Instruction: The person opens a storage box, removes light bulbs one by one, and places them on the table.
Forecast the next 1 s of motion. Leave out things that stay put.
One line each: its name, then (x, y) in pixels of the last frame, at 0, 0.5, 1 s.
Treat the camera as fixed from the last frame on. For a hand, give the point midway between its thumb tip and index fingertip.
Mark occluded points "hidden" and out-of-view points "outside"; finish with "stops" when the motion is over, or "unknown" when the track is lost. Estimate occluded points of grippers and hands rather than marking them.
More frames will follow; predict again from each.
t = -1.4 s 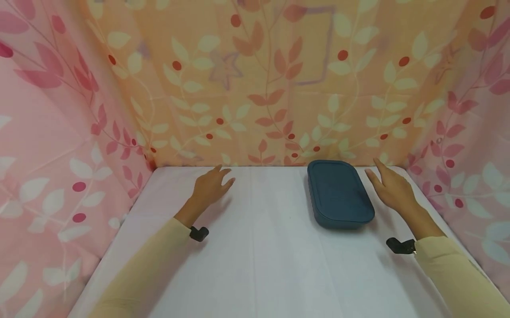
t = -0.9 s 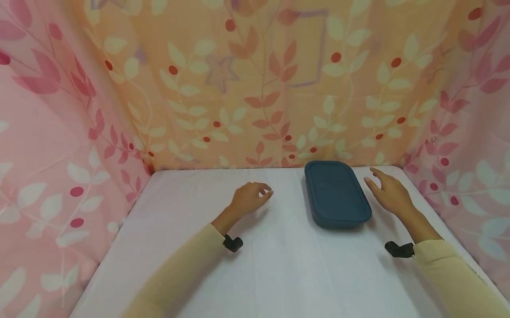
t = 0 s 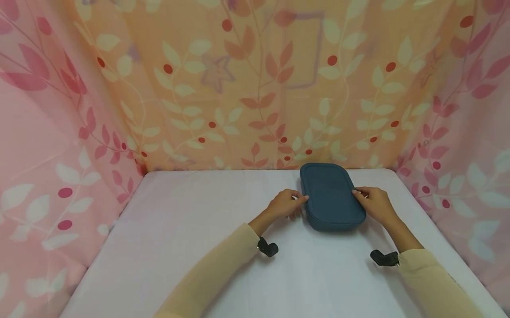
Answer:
dark blue storage box: (332, 203) (332, 203) (321, 206)
dark blue box lid: (331, 193) (331, 193) (320, 196)
left hand: (307, 202) (307, 202) (296, 204)
right hand: (356, 189) (354, 190) (344, 193)

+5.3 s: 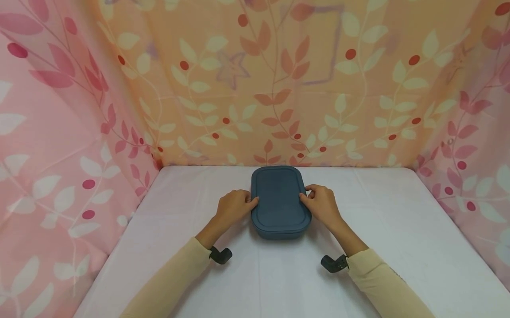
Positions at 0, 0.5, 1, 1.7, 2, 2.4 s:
dark blue box lid: (280, 199) (277, 194) (266, 195) (242, 198) (228, 198) (211, 200)
left hand: (251, 204) (250, 197) (238, 199) (214, 200) (200, 199) (183, 202)
right hand: (302, 193) (301, 192) (292, 194) (267, 195) (254, 196) (236, 198)

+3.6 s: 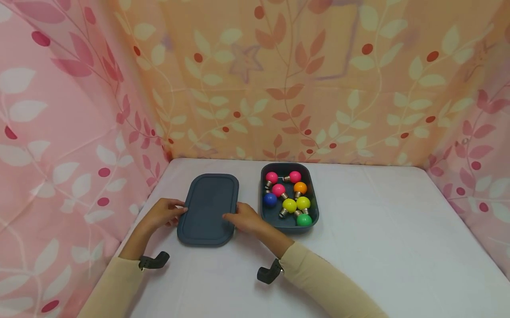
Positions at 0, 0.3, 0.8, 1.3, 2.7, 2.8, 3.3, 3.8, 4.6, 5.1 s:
left hand: (185, 209) (185, 210) (185, 210) (185, 200) (241, 187) (246, 187) (259, 185) (264, 186) stops
right hand: (223, 216) (225, 216) (225, 214) (227, 208) (285, 194) (286, 195) (288, 199) (288, 203) (281, 208) (284, 202)

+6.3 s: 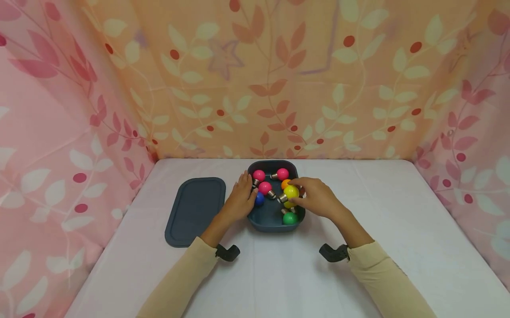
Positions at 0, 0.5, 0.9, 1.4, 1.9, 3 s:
yellow light bulb: (291, 193) (299, 188) (306, 182) (313, 180) (321, 175) (317, 176)
right hand: (288, 194) (297, 189) (306, 183) (313, 178) (322, 173) (317, 173)

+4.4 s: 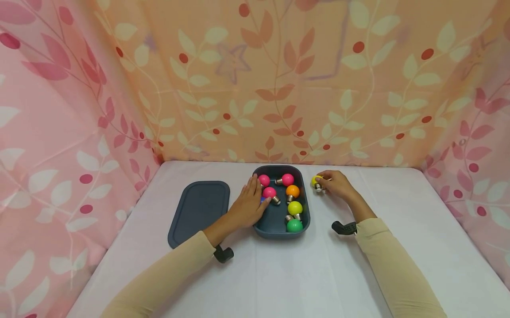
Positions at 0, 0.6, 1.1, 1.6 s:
right hand: (316, 178) (317, 178) (318, 179) (325, 173)

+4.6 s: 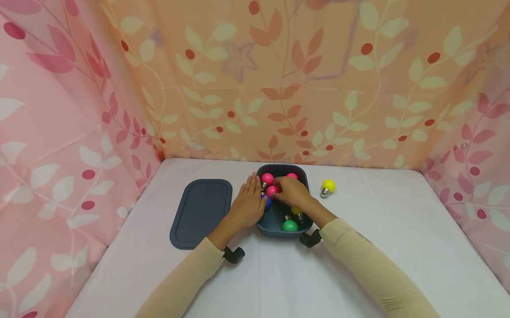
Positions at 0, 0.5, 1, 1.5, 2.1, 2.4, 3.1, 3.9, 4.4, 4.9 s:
pink light bulb: (272, 192) (274, 191) (284, 186) (301, 181) (317, 184) (323, 185) (335, 187) (341, 186) (345, 187) (346, 189)
right hand: (272, 191) (273, 190) (282, 185) (300, 180) (317, 182) (323, 184) (337, 184) (344, 184) (347, 184) (350, 187)

